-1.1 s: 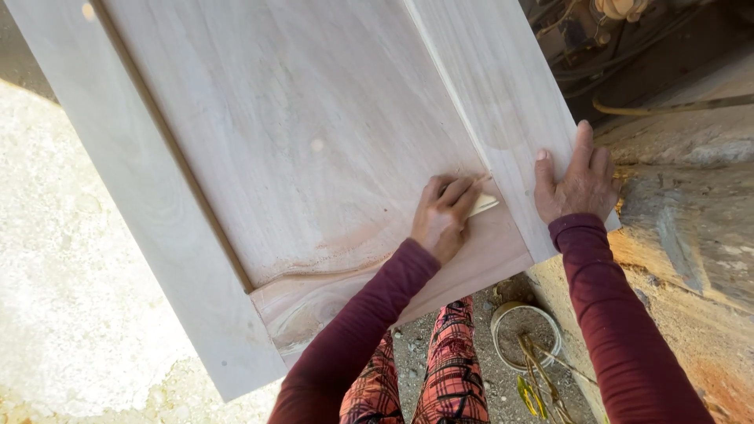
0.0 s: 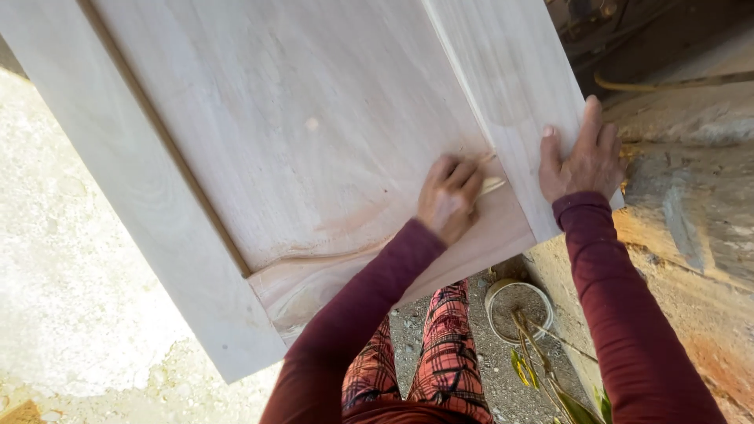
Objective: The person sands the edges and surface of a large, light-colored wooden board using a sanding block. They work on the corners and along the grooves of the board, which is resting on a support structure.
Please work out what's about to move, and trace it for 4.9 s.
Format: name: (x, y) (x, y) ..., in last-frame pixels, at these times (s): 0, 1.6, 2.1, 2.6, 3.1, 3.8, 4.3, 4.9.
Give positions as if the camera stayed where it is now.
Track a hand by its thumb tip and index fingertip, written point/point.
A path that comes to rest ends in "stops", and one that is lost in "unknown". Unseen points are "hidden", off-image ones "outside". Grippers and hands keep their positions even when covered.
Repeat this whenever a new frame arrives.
folded sandpaper: (491, 185) (369, 328) (435, 286) (455, 266) (474, 249) (400, 243) (431, 233) (424, 226)
left hand: (466, 193)/(481, 173) (363, 332)/(361, 314) (412, 286)/(431, 278) (377, 325)/(365, 315) (317, 356)/(297, 356) (310, 331)/(287, 332) (308, 324)/(286, 325) (302, 301)/(278, 306)
right hand: (549, 140)/(597, 103) (445, 307)/(466, 276) (452, 317)/(450, 289) (506, 249)/(491, 223) (480, 250)/(461, 239) (410, 245)/(397, 241) (434, 232)/(429, 233) (420, 230)/(414, 229)

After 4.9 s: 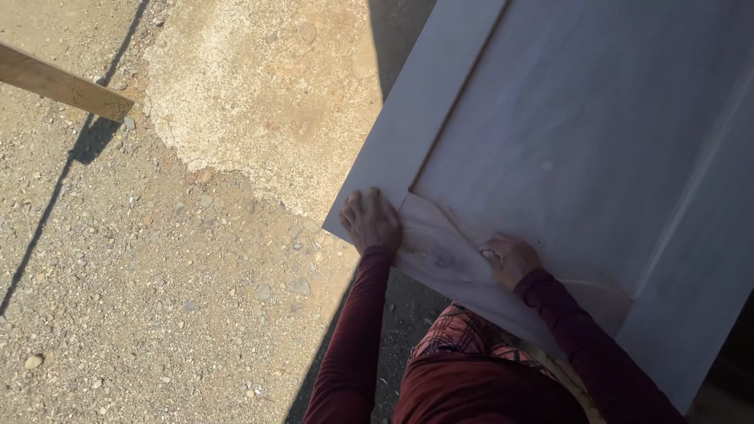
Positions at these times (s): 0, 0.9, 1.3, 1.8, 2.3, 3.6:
folded sandpaper: (490, 254) (482, 240) (469, 235) (459, 228) (463, 236) (426, 193)
right hand: (485, 254)/(481, 250) (489, 243)/(482, 239) (479, 244)/(467, 236) (461, 225)/(459, 225) (463, 238)/(460, 234) (438, 200)/(429, 197)

